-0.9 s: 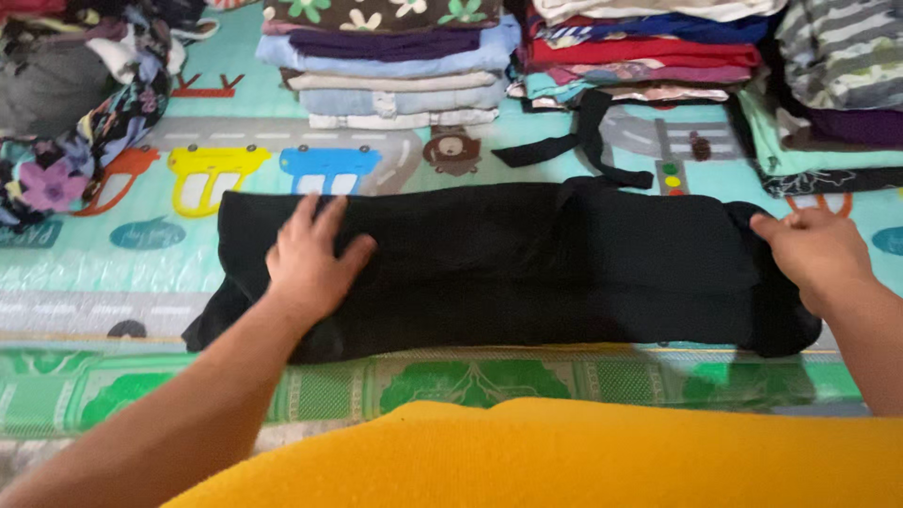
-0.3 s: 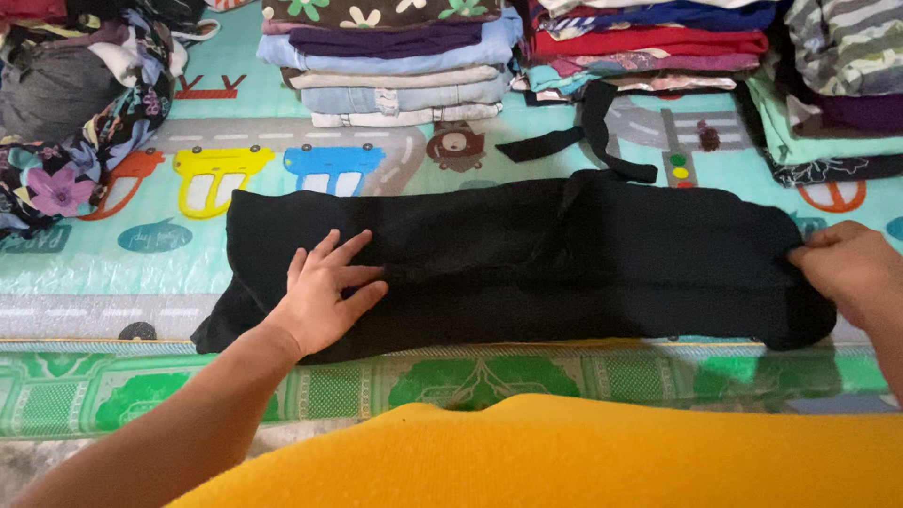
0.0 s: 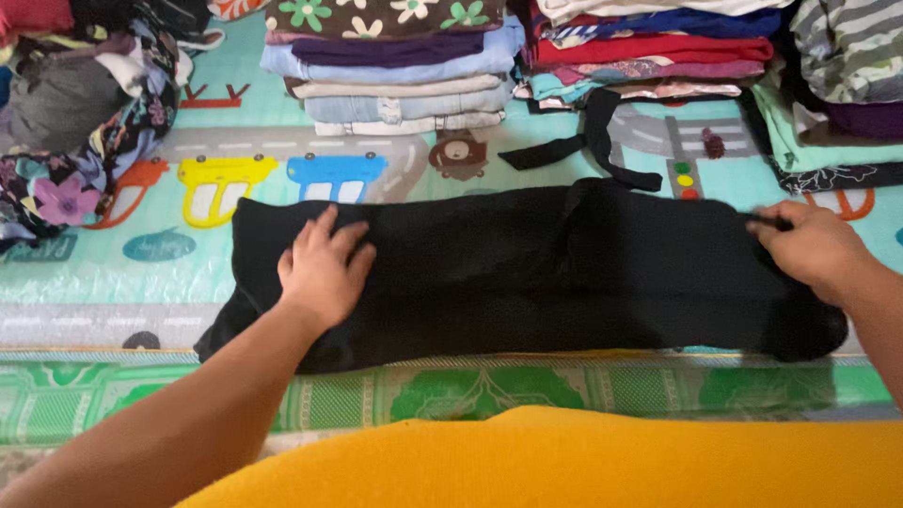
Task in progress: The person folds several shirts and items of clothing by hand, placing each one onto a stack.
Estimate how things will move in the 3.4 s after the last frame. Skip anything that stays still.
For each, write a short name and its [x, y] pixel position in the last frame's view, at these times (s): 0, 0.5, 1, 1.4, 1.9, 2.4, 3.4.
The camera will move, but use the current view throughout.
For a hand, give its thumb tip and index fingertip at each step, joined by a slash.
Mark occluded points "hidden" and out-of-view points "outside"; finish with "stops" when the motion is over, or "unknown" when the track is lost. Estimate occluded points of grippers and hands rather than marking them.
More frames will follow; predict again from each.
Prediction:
left hand: [371, 249]/[365, 225] [386, 274]/[362, 222] [482, 214]/[475, 160] [586, 255]/[609, 124] [510, 244]/[493, 217] [444, 269]/[436, 228] [435, 274]/[428, 228]
right hand: [759, 218]/[787, 193] [652, 188]/[645, 170] [639, 196]/[661, 178] [578, 231]/[562, 218] [641, 250]/[632, 243] [627, 255]/[632, 207] [810, 188]/[811, 185]

